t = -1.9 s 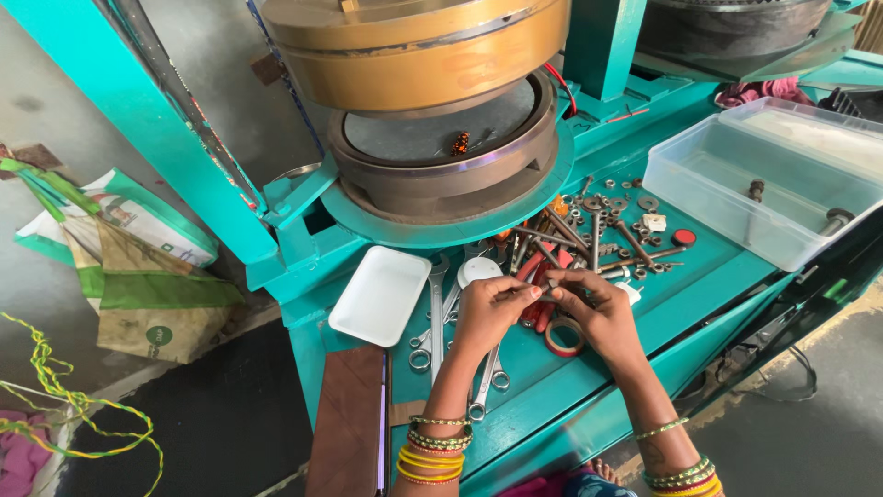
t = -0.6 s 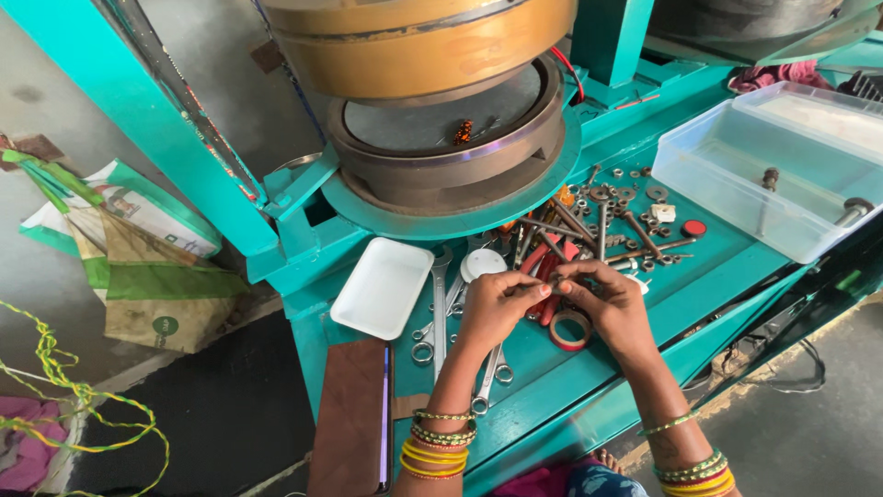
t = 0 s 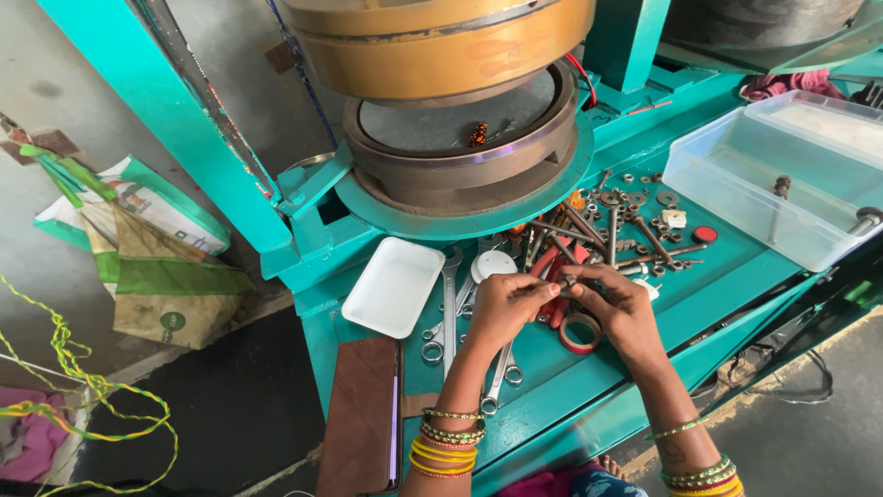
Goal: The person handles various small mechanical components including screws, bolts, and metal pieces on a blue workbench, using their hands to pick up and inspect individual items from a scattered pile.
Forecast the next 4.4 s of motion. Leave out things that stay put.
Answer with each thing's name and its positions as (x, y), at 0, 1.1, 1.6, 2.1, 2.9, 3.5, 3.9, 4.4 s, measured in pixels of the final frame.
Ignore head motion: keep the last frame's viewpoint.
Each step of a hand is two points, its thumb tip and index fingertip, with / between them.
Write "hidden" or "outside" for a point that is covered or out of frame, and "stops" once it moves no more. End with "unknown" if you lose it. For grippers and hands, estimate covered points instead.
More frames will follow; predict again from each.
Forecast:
dark metal bolt: (549, 284) (524, 270) stops
small metal hex nut: (567, 282) (538, 266) stops
left hand: (556, 289)/(554, 294) (532, 276)/(526, 270) stops
right hand: (575, 288)/(568, 272) (545, 276)/(537, 257) (547, 270)/(543, 265) (549, 280)/(540, 260) stops

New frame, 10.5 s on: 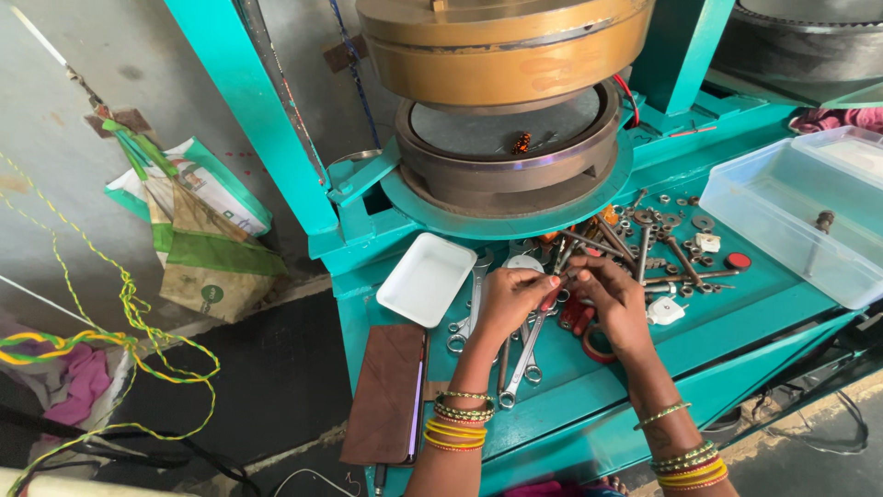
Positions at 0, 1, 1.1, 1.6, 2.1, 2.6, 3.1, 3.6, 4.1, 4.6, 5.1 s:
left hand: (556, 280)/(552, 292) (562, 285)/(562, 297) (563, 283)/(563, 298) (568, 293)/(566, 285) (561, 284)/(558, 292) (562, 288)/(558, 273) (562, 287)/(558, 276) (553, 278)/(557, 284) (559, 279)/(555, 275) stops
right hand: (584, 272)/(575, 263) (579, 273)/(569, 286) (580, 272)/(569, 287) (582, 271)/(575, 282) (573, 280)/(567, 269) (582, 269)/(577, 278) (576, 281)/(572, 273) (585, 276)/(577, 257) (573, 281)/(578, 259) (572, 288)/(572, 264) (571, 288)/(572, 270)

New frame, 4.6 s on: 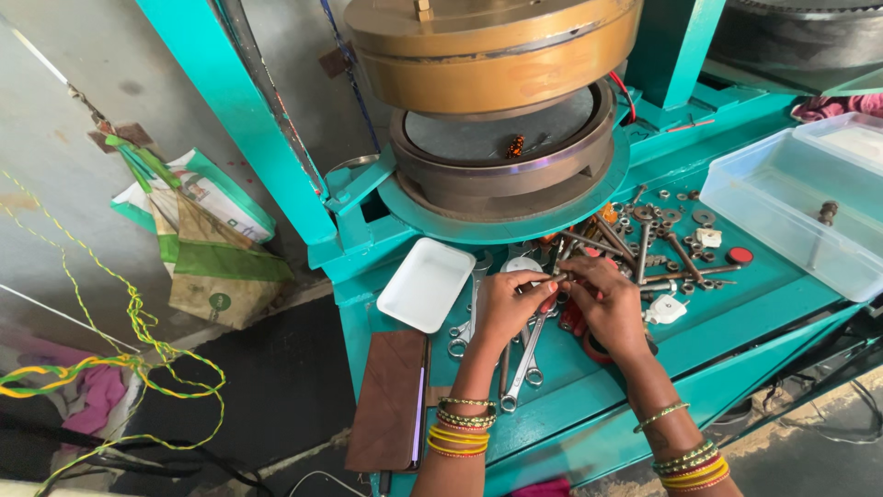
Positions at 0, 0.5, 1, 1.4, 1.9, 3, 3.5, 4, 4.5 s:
dark metal bolt: (544, 282) (537, 282) (544, 289) (540, 301) stops
small metal hex nut: (563, 277) (564, 277) (565, 287) (556, 299) (556, 296) (569, 300) (565, 296) stops
left hand: (555, 285)/(549, 278) (548, 288)/(545, 275) (536, 292)/(541, 284) (538, 276)/(519, 295) (535, 273)/(518, 294) (543, 273)/(527, 290) (535, 269)/(519, 291) stops
right hand: (566, 288)/(565, 264) (566, 288)/(567, 269) (563, 295)/(563, 277) (561, 293)/(561, 316) (558, 306)/(553, 284) (576, 281)/(565, 313) (564, 306)/(566, 286) (566, 297)/(562, 304) (559, 310)/(558, 291)

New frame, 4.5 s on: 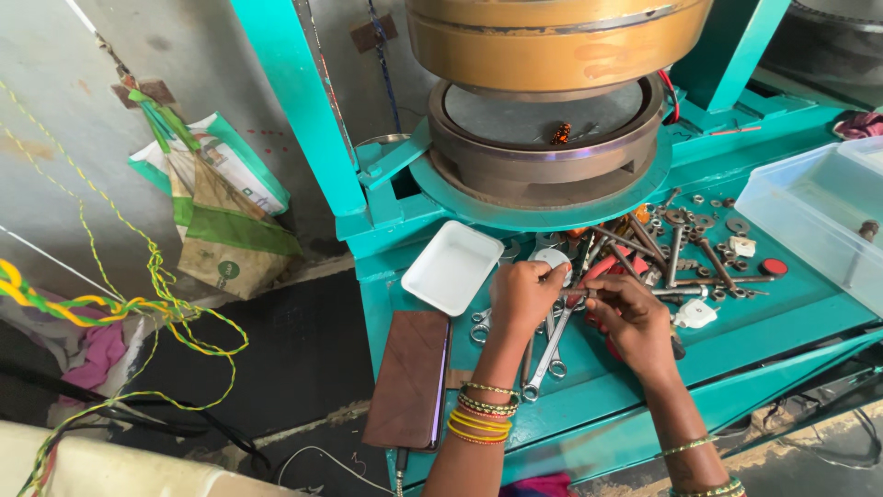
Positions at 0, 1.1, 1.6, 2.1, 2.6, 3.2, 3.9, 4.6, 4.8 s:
dark metal bolt: (574, 293) (576, 292) (577, 293) (585, 289) (582, 289) (587, 285) (552, 266) (578, 279) (577, 281)
small metal hex nut: (590, 294) (592, 292) (592, 295) (600, 291) (595, 289) (603, 281) (700, 294) hidden hidden
left hand: (568, 265)/(550, 282) (569, 264)/(551, 282) (575, 267)/(553, 287) (595, 300)/(586, 302) (585, 291)/(577, 306) (583, 294)/(580, 293) (565, 268)/(559, 265) (585, 285)/(582, 281) (588, 284)/(582, 282)
right hand: (588, 305)/(589, 286) (589, 301)/(591, 287) (598, 289)/(598, 312) (610, 285)/(601, 297) (604, 296)/(595, 276) (613, 293)/(611, 284) (704, 296)/(706, 284) (710, 284)/(706, 269) (737, 284)/(725, 268)

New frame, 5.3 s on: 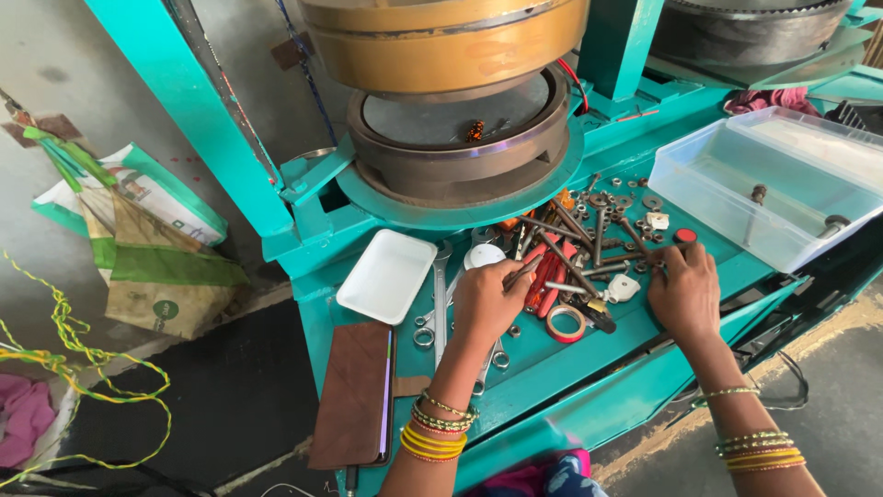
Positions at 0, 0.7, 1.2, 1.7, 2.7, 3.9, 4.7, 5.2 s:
dark metal bolt: (520, 272) (521, 278) (523, 284) (528, 281) (526, 293) stops
small silver hex nut: hidden hidden hidden (574, 275) (545, 285) stops
left hand: (530, 274)/(527, 273) (529, 281)/(526, 280) (528, 289)/(523, 281) (531, 287)/(529, 281) (533, 296)/(532, 290) stops
right hand: (658, 270)/(654, 257) (652, 286)/(642, 262) (642, 282)/(648, 275) (584, 281)/(577, 265) (551, 291)/(546, 278) stops

